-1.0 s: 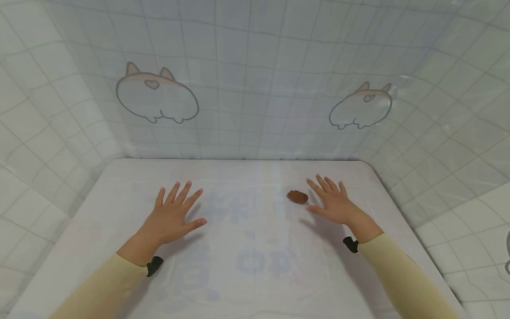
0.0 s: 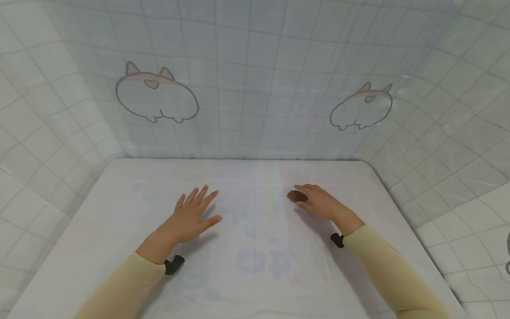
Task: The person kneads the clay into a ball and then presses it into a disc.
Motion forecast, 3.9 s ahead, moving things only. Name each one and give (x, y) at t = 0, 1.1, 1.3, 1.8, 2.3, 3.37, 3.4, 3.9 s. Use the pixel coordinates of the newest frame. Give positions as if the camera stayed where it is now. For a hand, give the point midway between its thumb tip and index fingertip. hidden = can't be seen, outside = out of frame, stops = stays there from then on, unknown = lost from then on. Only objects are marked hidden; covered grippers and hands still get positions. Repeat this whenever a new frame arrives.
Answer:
brown piece of clay: (297, 196) (289, 195) (285, 194) (277, 192) (266, 193) (248, 197) (248, 197) (257, 205)
left hand: (210, 205) (225, 195) (226, 191) (227, 184) (231, 177) (232, 173) (232, 173) (242, 179)
right hand: (289, 196) (282, 198) (278, 197) (270, 195) (258, 195) (242, 197) (244, 195) (264, 166)

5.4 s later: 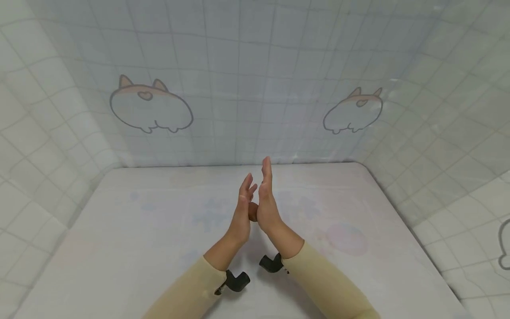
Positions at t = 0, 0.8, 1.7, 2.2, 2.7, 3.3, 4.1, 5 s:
left hand: (238, 184) (226, 177) (238, 183) (230, 186) (222, 174) (233, 180) (234, 188) (237, 180)
right hand: (259, 170) (248, 180) (256, 179) (247, 178) (244, 188) (257, 183) (257, 173) (260, 180)

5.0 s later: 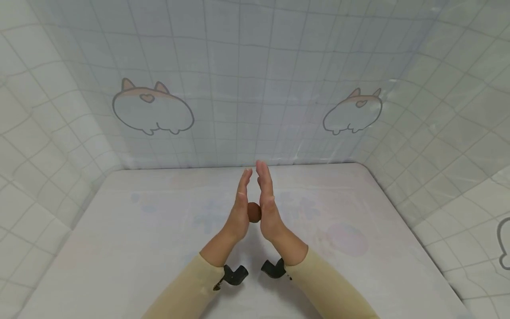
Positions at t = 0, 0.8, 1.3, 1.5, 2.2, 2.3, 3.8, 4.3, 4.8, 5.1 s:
left hand: (238, 180) (241, 191) (227, 173) (226, 171) (242, 190) (241, 190) (244, 191) (241, 194) (231, 181) (231, 177)
right hand: (261, 179) (257, 174) (251, 185) (252, 186) (258, 173) (257, 173) (259, 181) (257, 177) (247, 189) (249, 191)

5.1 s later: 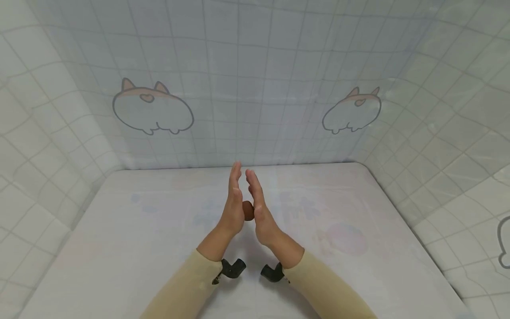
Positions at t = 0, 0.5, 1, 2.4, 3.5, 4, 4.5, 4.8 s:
brown piece of clay: (248, 210) (255, 212) (253, 215) (256, 218) (247, 215) (254, 216) stops
left hand: (230, 176) (239, 188) (238, 192) (241, 192) (227, 176) (238, 186) (243, 193) (238, 190)
right hand: (248, 189) (259, 177) (250, 181) (255, 185) (244, 197) (251, 187) (255, 180) (250, 187)

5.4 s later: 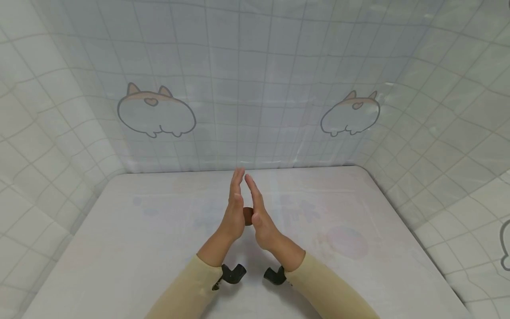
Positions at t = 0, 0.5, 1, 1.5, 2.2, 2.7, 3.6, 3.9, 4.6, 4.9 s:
brown piece of clay: (248, 216) (254, 218) (255, 217) (246, 216) (255, 216) (253, 216) (255, 218) (259, 218) (253, 213) (250, 212)
left hand: (233, 181) (241, 191) (238, 194) (228, 180) (240, 192) (234, 193) (242, 191) (246, 197) (236, 190) (230, 183)
right hand: (246, 196) (252, 186) (252, 183) (245, 196) (259, 178) (251, 181) (255, 186) (259, 178) (251, 178) (246, 183)

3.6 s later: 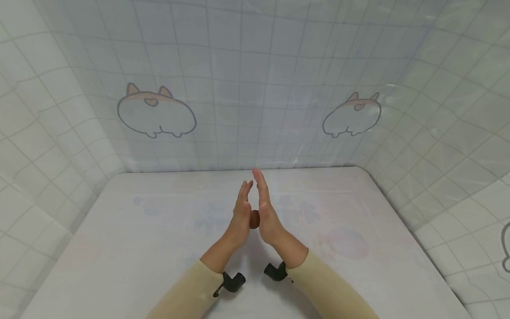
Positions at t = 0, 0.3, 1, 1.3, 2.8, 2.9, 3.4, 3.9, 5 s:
left hand: (242, 191) (246, 197) (236, 190) (230, 184) (243, 198) (242, 198) (227, 187) (228, 182) (241, 203)
right hand: (254, 186) (259, 179) (251, 179) (246, 184) (253, 181) (254, 182) (247, 194) (248, 201) (254, 182)

